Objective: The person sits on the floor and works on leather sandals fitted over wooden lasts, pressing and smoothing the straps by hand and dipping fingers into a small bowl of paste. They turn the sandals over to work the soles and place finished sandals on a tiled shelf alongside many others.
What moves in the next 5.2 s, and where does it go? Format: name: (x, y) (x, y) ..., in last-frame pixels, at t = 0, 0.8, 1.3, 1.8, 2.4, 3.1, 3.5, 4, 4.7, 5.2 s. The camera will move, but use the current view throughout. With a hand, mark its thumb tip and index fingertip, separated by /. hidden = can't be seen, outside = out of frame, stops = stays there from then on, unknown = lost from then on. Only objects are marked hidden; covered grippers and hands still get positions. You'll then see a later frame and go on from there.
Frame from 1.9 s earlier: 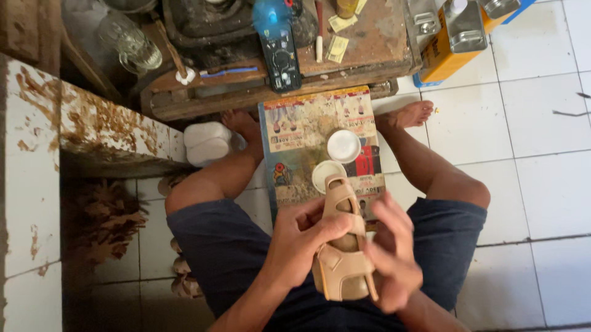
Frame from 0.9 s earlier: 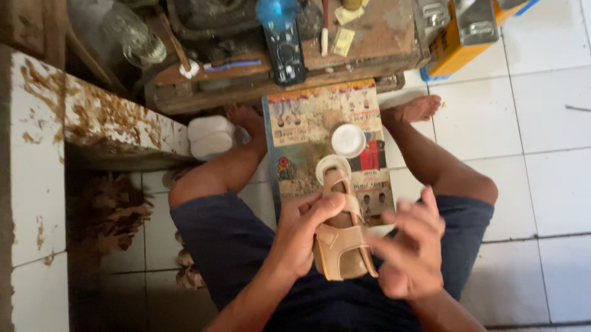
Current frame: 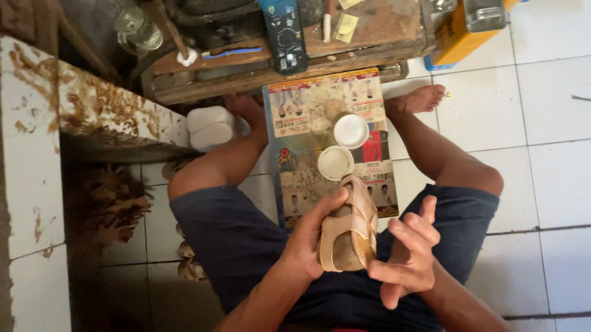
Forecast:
tan leather sandal on a last: (349, 227) (316, 213) (300, 212) (335, 219) (340, 226) (348, 244) (355, 250) (358, 254) (361, 240) (365, 245)
left hand: (340, 194)/(361, 199) (309, 200)/(317, 182) (290, 196)/(303, 185) (334, 204)/(341, 184) (343, 214)/(348, 191) (356, 240)/(361, 212) (363, 255)/(369, 221) (373, 269)/(373, 232) (374, 279)/(368, 200) (369, 280)/(360, 204)
right hand: (399, 314)/(369, 260) (362, 201)/(354, 189) (345, 190)/(349, 180) (374, 248)/(353, 208) (405, 293)/(360, 246) (413, 292)/(368, 243) (396, 252)/(369, 207) (445, 315)/(396, 252) (443, 309)/(393, 249) (466, 313)/(409, 256)

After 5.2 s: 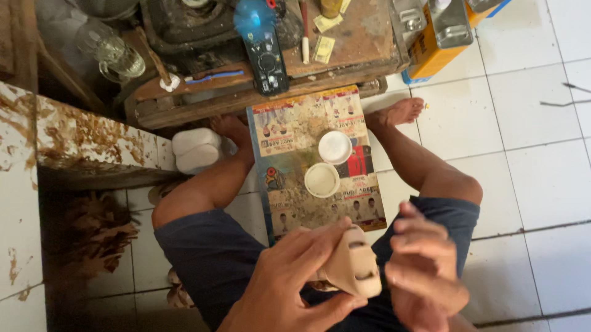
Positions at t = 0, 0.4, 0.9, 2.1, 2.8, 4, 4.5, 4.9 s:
tan leather sandal on a last: (351, 266) (359, 272) (351, 269) (266, 228) (332, 238) (272, 267) outside outside
left hand: (358, 301)/(343, 225) (354, 293)/(351, 232) (339, 278)/(342, 239) (233, 227)/(264, 197) (293, 196)/(335, 203) (211, 239)/(248, 199) outside outside
right hand: (452, 330)/(394, 274) (424, 315)/(378, 264) (420, 319)/(374, 261) (319, 198)/(322, 173) (364, 250)/(341, 216) outside/(300, 238) outside outside

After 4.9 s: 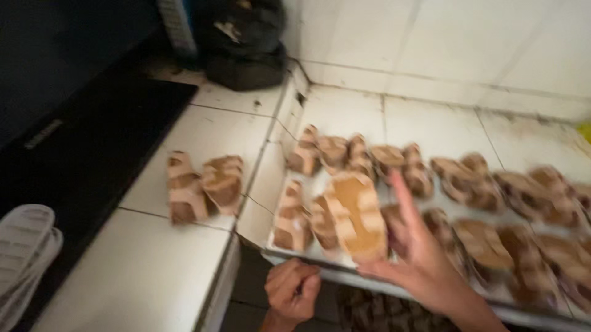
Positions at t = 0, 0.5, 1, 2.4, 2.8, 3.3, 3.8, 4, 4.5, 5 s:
tan leather sandal on a last: (356, 218) (230, 114) (223, 124) hidden hidden hidden hidden hidden hidden hidden
right hand: (366, 265)/(399, 181) (226, 139)/(251, 81) (219, 149)/(243, 86) outside outside outside outside outside outside outside

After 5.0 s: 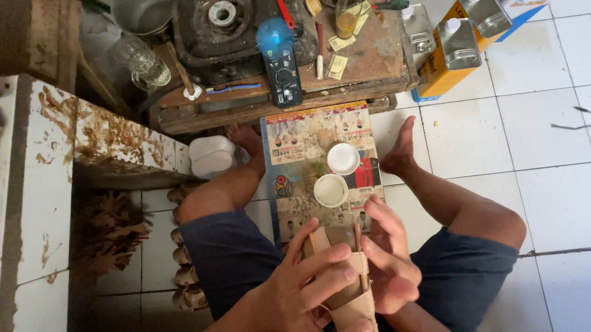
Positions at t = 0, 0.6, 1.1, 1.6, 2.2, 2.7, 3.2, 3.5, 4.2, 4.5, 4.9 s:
tan leather sandal on a last: (342, 277) (337, 266) (342, 275) (343, 269) (339, 253) (338, 245) (335, 236) (300, 220) (314, 236) (336, 247) (342, 250)
left hand: (354, 311)/(355, 298) (349, 293)/(350, 298) (353, 299)/(351, 305) (350, 288)/(351, 292) (346, 259)/(350, 260) (343, 249)/(346, 239) (338, 240)/(338, 227) (301, 234)/(296, 208) (312, 247)/(299, 213) (334, 250)/(326, 217) (347, 269)/(335, 214)
right hand: (410, 298)/(362, 246) (407, 317)/(369, 271) (414, 315)/(362, 258) (414, 320)/(362, 270) (403, 326)/(367, 277) (391, 301)/(359, 255) (405, 293)/(358, 252) (332, 212)/(334, 187) (376, 258)/(351, 232) (377, 267)/(354, 235) (387, 274)/(355, 228)

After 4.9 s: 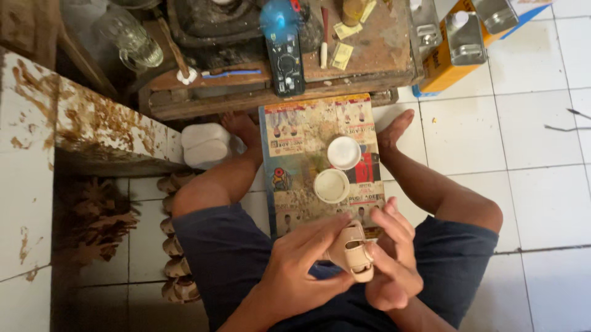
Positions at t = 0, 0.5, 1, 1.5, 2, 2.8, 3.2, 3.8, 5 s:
tan leather sandal on a last: (351, 251) (348, 253) (350, 262) (351, 271) (355, 261) (345, 251) (342, 245) (352, 257) (350, 265)
left hand: (354, 270)/(345, 214) (365, 293)/(353, 218) (364, 289)/(363, 237) (363, 275)/(367, 241) (359, 245)/(365, 228) (341, 220)/(353, 223) (336, 215)/(350, 222) (345, 219)/(362, 227) (356, 254)/(357, 228)
right hand: (400, 279)/(366, 229) (397, 279)/(370, 234) (391, 268)/(370, 233) (395, 283)/(379, 241) (412, 298)/(375, 250) (408, 312)/(366, 253) (398, 319)/(367, 259) outside/(369, 275) outside/(373, 272)

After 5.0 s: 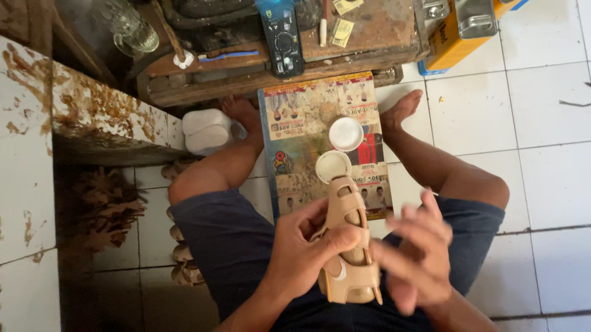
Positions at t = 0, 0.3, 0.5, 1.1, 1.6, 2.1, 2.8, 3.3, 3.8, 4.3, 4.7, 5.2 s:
tan leather sandal on a last: (348, 243) (348, 245) (357, 257) (361, 263) (370, 256) (365, 258) (381, 269) (379, 264) (371, 258) (371, 248) (285, 212) (309, 222)
left hand: (353, 232)/(355, 207) (355, 237)/(357, 209) (362, 252)/(365, 221) (378, 288)/(377, 231) (386, 301)/(378, 226) (377, 300)/(364, 214) (371, 289)/(379, 231) (360, 276)/(379, 231) (359, 274)/(373, 232) (365, 260)/(372, 249) (270, 216)/(288, 190) (272, 190)/(325, 189)
right hand: (417, 327)/(372, 250) (423, 316)/(372, 251) (423, 306)/(377, 248) (438, 303)/(388, 244) (464, 298)/(405, 247) (447, 309)/(395, 251) (447, 313)/(398, 264) (452, 326)/(399, 279) (445, 323)/(401, 263) (432, 304)/(386, 257) (338, 190)/(339, 171) (383, 199)/(361, 195)

